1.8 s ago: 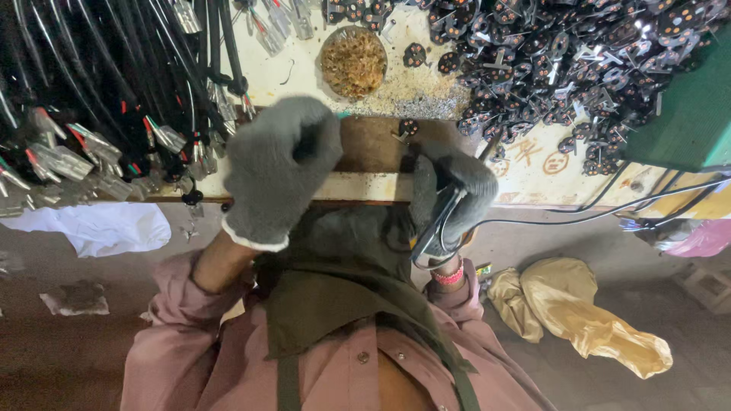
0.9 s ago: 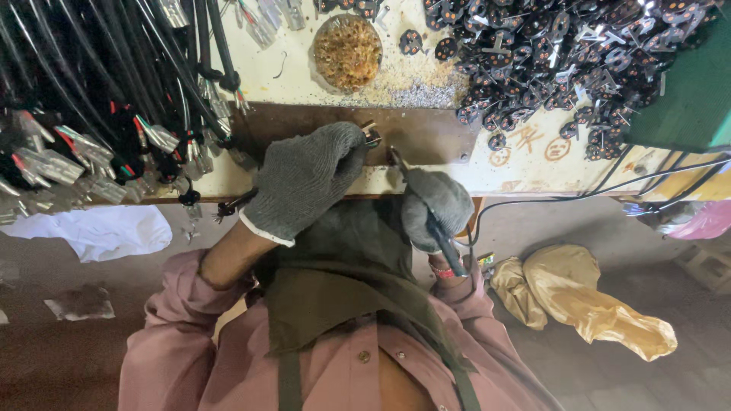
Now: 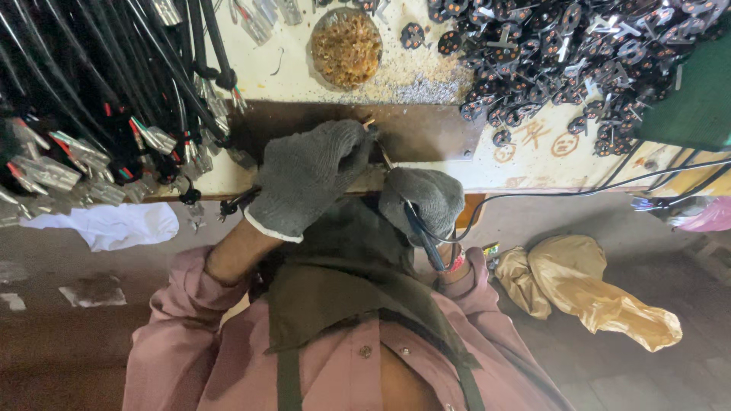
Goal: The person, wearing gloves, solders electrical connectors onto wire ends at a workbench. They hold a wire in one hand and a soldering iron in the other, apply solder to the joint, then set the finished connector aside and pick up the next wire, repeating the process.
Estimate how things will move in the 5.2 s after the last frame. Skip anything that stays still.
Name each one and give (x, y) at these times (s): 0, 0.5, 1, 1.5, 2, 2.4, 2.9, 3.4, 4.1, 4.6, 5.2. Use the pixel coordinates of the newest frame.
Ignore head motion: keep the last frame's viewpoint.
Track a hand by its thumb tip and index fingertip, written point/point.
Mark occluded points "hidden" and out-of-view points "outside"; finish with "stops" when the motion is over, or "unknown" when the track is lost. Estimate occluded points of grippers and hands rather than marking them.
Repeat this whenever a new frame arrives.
soldering iron with blue handle: (410, 210) (414, 205) (413, 203) (412, 206) (415, 200) (437, 192) (472, 220) (407, 157) (426, 189) (432, 178) (431, 176)
black cable with red and green wires: (247, 198) (248, 194) (247, 192) (246, 194) (248, 191) (247, 192) (245, 193) (246, 193) (254, 198) (364, 147) (364, 145)
left hand: (361, 146)/(355, 139) (367, 147)/(363, 136) (368, 147)/(362, 137) (366, 150)/(362, 139) (367, 148)/(362, 139) (367, 147)/(360, 141) (357, 134)/(347, 133) (367, 149)/(354, 141) (369, 136)/(355, 139) (360, 159)/(358, 147) (358, 161)/(360, 148)
right hand: (388, 185)/(398, 177) (391, 183)/(402, 179) (391, 186)/(401, 180) (393, 184)/(404, 178) (392, 185)/(403, 176) (415, 186)/(426, 169) (452, 191)/(450, 186) (383, 135)/(408, 121) (378, 181)/(391, 175) (388, 162)/(426, 142) (393, 166)/(418, 146)

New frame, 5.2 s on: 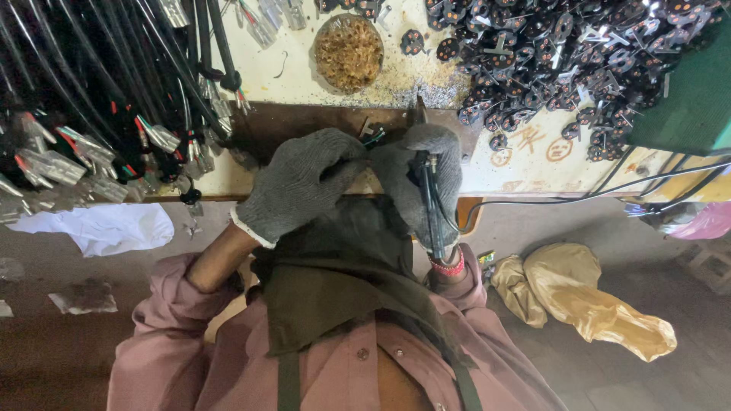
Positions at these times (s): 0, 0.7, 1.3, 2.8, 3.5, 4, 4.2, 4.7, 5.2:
soldering iron with blue handle: (428, 180) (426, 206) (443, 189) (413, 184) (439, 201) (405, 213) (406, 213) (411, 204) (417, 203)
black cable with red and green wires: (363, 148) (373, 174) (373, 157) (371, 153) (248, 199) stops
left hand: (357, 163)/(359, 151) (363, 178)/(360, 182) (365, 168)/(365, 159) (368, 165)/(367, 147) (363, 150)/(358, 140) (368, 152)/(361, 141) (369, 155)/(359, 146) (369, 147)/(361, 142) (370, 154)/(363, 142)
right hand: (390, 170)/(415, 150) (394, 196)/(391, 185) (392, 168)/(433, 150) (379, 168)/(390, 140) (408, 167)/(416, 152) (387, 196)/(397, 189) (390, 204)/(399, 189) (395, 197)/(407, 181) (398, 195)/(409, 179)

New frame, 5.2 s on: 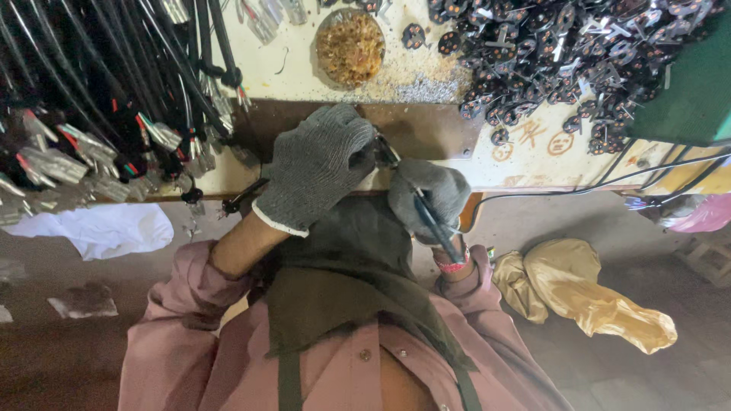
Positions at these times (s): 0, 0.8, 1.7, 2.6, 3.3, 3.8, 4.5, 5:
soldering iron with blue handle: (418, 200) (415, 199) (441, 162) (474, 219) (467, 172) (450, 163) (484, 197) (434, 182)
black cable with red and green wires: (248, 192) (248, 192) (230, 194) (248, 192) (409, 137) hidden hidden hidden
round black connector with metal tab: (376, 139) (376, 135) (351, 129) (375, 138) (450, 135) hidden hidden hidden
left hand: (371, 151)/(363, 139) (371, 154)/(362, 139) (340, 136)/(332, 141) (370, 152)/(363, 145) (372, 177)/(379, 142) unknown
right hand: (399, 192)/(410, 175) (411, 182)/(415, 164) (417, 143)/(426, 120) (440, 192)/(449, 182) (455, 133)/(478, 127) (433, 133)/(451, 127) (435, 164)/(432, 157) (385, 178)/(403, 157)

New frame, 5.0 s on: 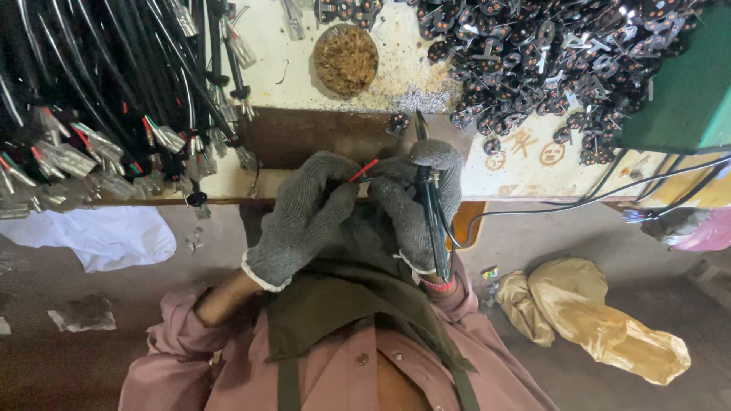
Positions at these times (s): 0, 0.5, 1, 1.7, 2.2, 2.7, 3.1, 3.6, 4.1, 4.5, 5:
soldering iron with blue handle: (429, 192) (416, 205) (443, 195) (434, 176) (438, 203) (413, 210) (406, 214) (415, 208) (412, 215) (408, 211) (414, 203)
black cable with red and green wires: (352, 179) (353, 175) (355, 197) (323, 119) (241, 212) (245, 208) (247, 206) (243, 199) stops
round black connector with metal tab: (397, 122) (397, 122) (397, 122) (392, 130) (364, 137) (364, 139) (367, 138) stops
left hand: (350, 189)/(350, 175) (350, 188)/(352, 175) (361, 198)/(359, 186) (334, 122)/(323, 115) (353, 163)/(348, 143) (354, 162)/(351, 147) (362, 164)/(360, 150) (365, 156)/(359, 142) (363, 161)/(358, 146) (362, 162)/(359, 147) (368, 155)/(357, 149)
right hand: (382, 188)/(398, 167) (372, 183)/(382, 178) (392, 184)/(429, 163) (386, 146)/(421, 139) (399, 194)/(417, 166) (388, 203)/(397, 188) (385, 203)/(394, 189) (390, 200)/(398, 185) (390, 204)/(397, 188) (389, 203)/(395, 187) (391, 194)/(395, 178)

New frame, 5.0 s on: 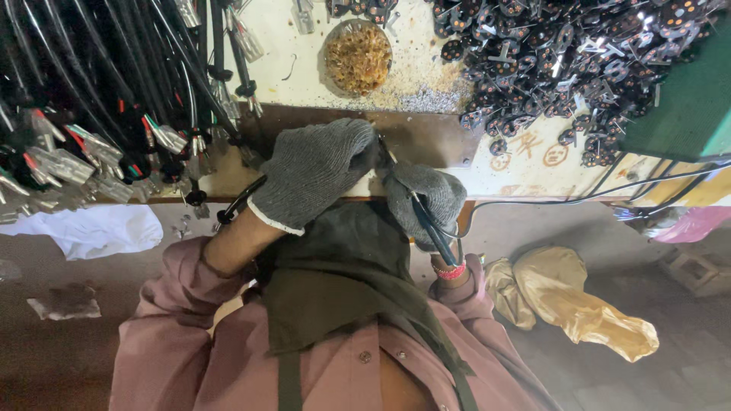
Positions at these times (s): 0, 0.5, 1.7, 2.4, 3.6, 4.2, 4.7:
soldering iron with blue handle: (415, 200) (440, 194) (396, 206) (436, 191) (442, 191) (447, 193) (429, 192)
black cable with red and green wires: (246, 195) (245, 196) (253, 213) (365, 159) (367, 169) (279, 90) (343, 149)
round black connector with metal tab: (376, 137) (378, 138) (371, 130) (371, 134) (367, 134) (295, 57) (351, 121)
left hand: (372, 151)/(361, 146) (372, 148)/(363, 146) (369, 140)/(355, 139) (359, 169)/(358, 156) (364, 177)/(363, 167) (327, 119)/(320, 121) (352, 165)/(347, 156)
right hand: (392, 190)/(397, 174) (424, 181)/(433, 164) (371, 187)/(387, 179) (388, 175)/(426, 153) (391, 179)/(427, 154) (404, 171)/(440, 163) (386, 164)/(402, 154)

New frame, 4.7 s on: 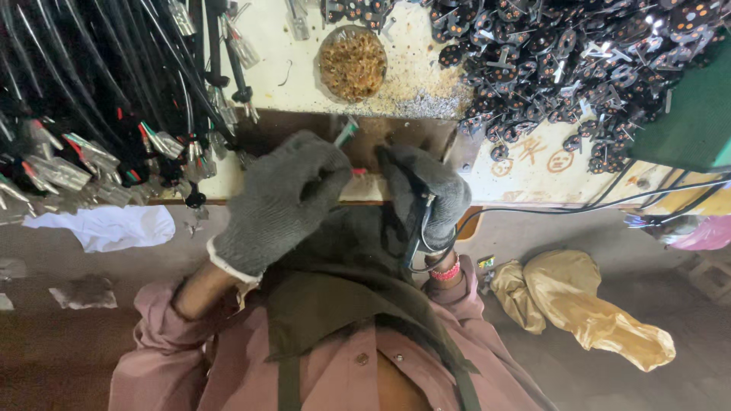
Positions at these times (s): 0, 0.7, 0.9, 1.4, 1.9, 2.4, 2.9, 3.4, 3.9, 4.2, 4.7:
soldering iron with blue handle: (429, 196) (409, 192) (414, 193) (412, 192) (414, 187) (412, 186) (422, 218) (405, 221) (415, 213) stops
black cable with red and green wires: (340, 154) (371, 169) (366, 161) (369, 158) (249, 209) (247, 209) (250, 208) stops
round black connector with metal tab: (348, 126) (374, 149) stops
left hand: (349, 171)/(344, 162) (366, 185)/(364, 169) (363, 170)/(362, 156) (365, 166)/(361, 152) (364, 160)/(356, 154) (366, 159)/(358, 151) (363, 161)/(361, 153) (368, 167)/(360, 160) stops
right hand: (387, 168)/(403, 158) (383, 175)/(397, 156) (376, 172)/(401, 157) (378, 171)/(390, 150) (374, 172)/(387, 146) (368, 173)/(385, 146) (402, 189)/(407, 178) (387, 195)/(395, 197) stops

